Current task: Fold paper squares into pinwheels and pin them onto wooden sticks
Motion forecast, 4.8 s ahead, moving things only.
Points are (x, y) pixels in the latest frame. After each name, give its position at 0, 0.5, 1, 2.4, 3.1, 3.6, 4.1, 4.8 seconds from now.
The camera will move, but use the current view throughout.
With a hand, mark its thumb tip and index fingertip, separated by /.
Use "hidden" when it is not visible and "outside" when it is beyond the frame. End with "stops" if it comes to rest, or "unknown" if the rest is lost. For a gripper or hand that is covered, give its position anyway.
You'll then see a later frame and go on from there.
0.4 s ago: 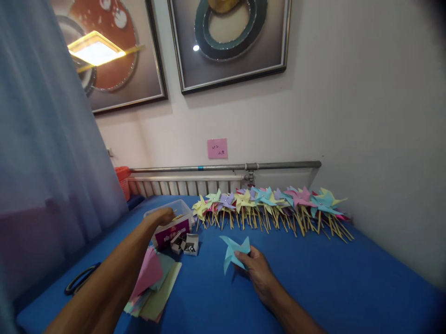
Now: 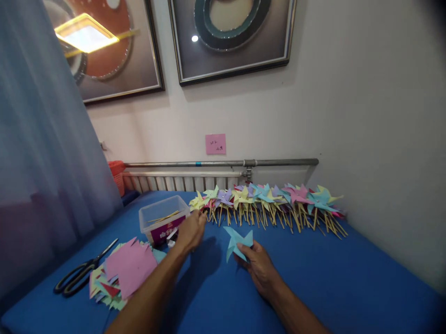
thin wooden stick: (203, 212) (226, 248) hidden (228, 258) stops
left hand: (202, 214)/(203, 219) (228, 246)/(227, 251) (227, 248)/(229, 253) (227, 251)/(229, 259) stops

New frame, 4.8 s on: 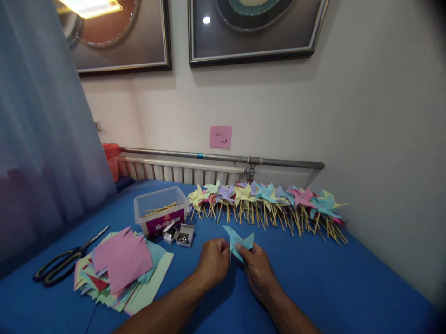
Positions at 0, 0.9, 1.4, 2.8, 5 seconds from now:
light blue paper pinwheel: (238, 243) (238, 242) (240, 241) (244, 226) (224, 210)
thin wooden stick: (231, 257) (230, 257) hidden (232, 239) (218, 226)
left hand: (226, 249)/(229, 257) (226, 249)/(229, 258) (228, 250)/(231, 257) (227, 244)/(228, 251) (218, 233)/(216, 238)
right hand: (234, 244)/(235, 242) (235, 242)/(235, 239) (239, 239)/(240, 237) (264, 227)/(254, 233) (221, 240)/(216, 253)

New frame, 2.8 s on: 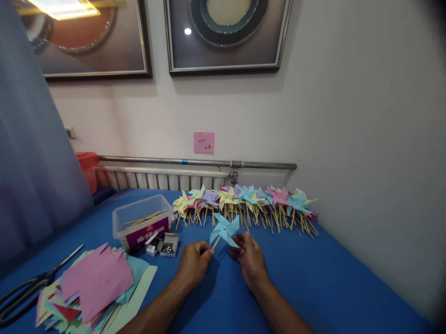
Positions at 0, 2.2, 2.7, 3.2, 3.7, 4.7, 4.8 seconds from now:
light blue paper pinwheel: (225, 229) (206, 216) (189, 203) (217, 195) (220, 198) stops
thin wooden stick: (216, 243) (202, 232) (186, 219) (213, 208) hidden hidden hidden
left hand: (211, 249)/(212, 256) (203, 239)/(201, 244) (187, 227)/(188, 229) (214, 213)/(215, 214) (217, 215)/(216, 216) (183, 221)/(179, 225) (180, 220)/(174, 226)
right hand: (245, 228)/(237, 235) (204, 246)/(200, 259) (206, 248)/(205, 259) (214, 242)/(211, 252) (219, 238)/(214, 247) (209, 243)/(207, 254) (208, 243)/(207, 254)

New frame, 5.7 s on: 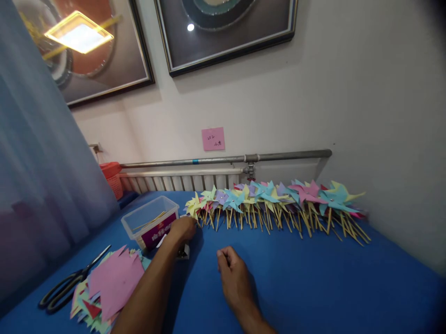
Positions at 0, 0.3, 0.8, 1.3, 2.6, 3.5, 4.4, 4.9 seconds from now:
left hand: (194, 227)/(196, 227) (195, 228)/(197, 228) (189, 219)/(190, 225) (188, 214)/(191, 215) (196, 233)/(205, 231) (193, 233)/(197, 232) (195, 249)/(196, 249) (211, 253)/(210, 254)

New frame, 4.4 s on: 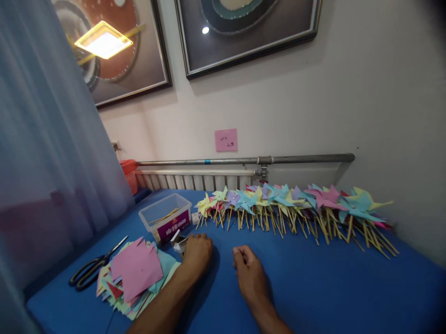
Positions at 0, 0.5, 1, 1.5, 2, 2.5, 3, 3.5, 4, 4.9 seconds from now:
left hand: (207, 246)/(207, 246) (223, 251)/(221, 253) (222, 250)/(221, 252) (225, 248)/(226, 246) (228, 239)/(229, 232) (227, 239)/(228, 235) (224, 236)/(222, 236) (225, 234)/(226, 232) (225, 233)/(225, 233) (222, 235)/(223, 237)

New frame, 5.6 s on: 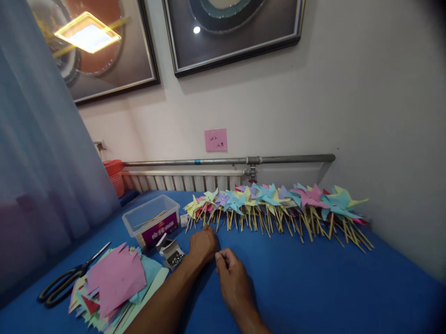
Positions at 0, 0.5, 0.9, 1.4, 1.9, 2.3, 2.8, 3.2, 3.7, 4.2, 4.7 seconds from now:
left hand: (212, 240)/(211, 236) (212, 238)/(213, 237) (220, 243)/(222, 240) (217, 241)/(218, 240) unknown
right hand: (218, 252)/(216, 262) (218, 252)/(216, 262) (220, 250)/(218, 261) (220, 250)/(218, 260) (228, 247)/(224, 256) (227, 247)/(224, 257) (224, 248)/(222, 258) (224, 249)/(221, 258) (223, 249)/(221, 260) (219, 251)/(217, 263) (219, 252)/(217, 265)

